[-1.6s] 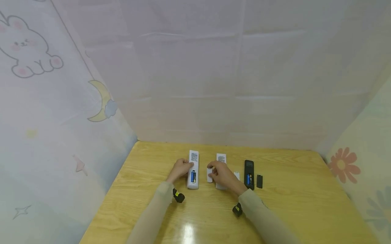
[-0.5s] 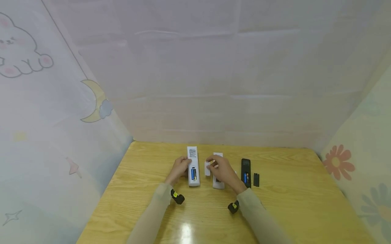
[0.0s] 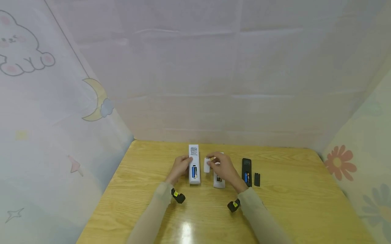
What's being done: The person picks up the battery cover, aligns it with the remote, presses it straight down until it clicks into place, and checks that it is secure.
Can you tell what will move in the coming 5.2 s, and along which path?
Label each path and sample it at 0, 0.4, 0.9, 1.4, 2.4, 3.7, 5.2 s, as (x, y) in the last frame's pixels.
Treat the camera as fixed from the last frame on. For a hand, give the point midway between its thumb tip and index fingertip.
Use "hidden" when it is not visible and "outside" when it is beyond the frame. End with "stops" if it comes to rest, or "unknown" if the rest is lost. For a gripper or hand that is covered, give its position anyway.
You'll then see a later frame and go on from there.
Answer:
white battery cover: (207, 165) (205, 163) (203, 163) (201, 165) (200, 165) (198, 167) (198, 169)
right hand: (210, 161) (209, 159) (207, 159) (205, 159) (204, 160) (202, 163) (200, 165)

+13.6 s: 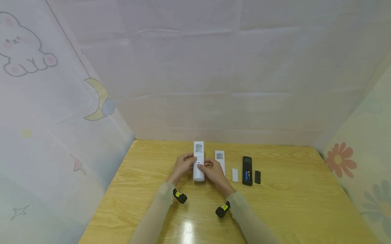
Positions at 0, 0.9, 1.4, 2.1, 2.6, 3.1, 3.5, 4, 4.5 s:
white remote with blue batteries: (199, 161) (197, 163) (195, 164) (194, 166) stops
left hand: (200, 156) (197, 159) (196, 160) (195, 162) stops
right hand: (204, 164) (203, 166) (202, 166) (200, 168) (200, 170) (200, 172) (200, 173) (201, 173) (203, 167)

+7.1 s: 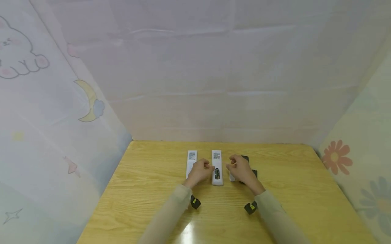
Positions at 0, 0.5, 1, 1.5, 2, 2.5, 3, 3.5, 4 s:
left hand: (216, 166) (219, 172) (221, 173) (221, 172) (223, 173) (221, 170) stops
right hand: (232, 162) (234, 167) (235, 170) (234, 171) (235, 171) (235, 172) (233, 171) (234, 170) (236, 167)

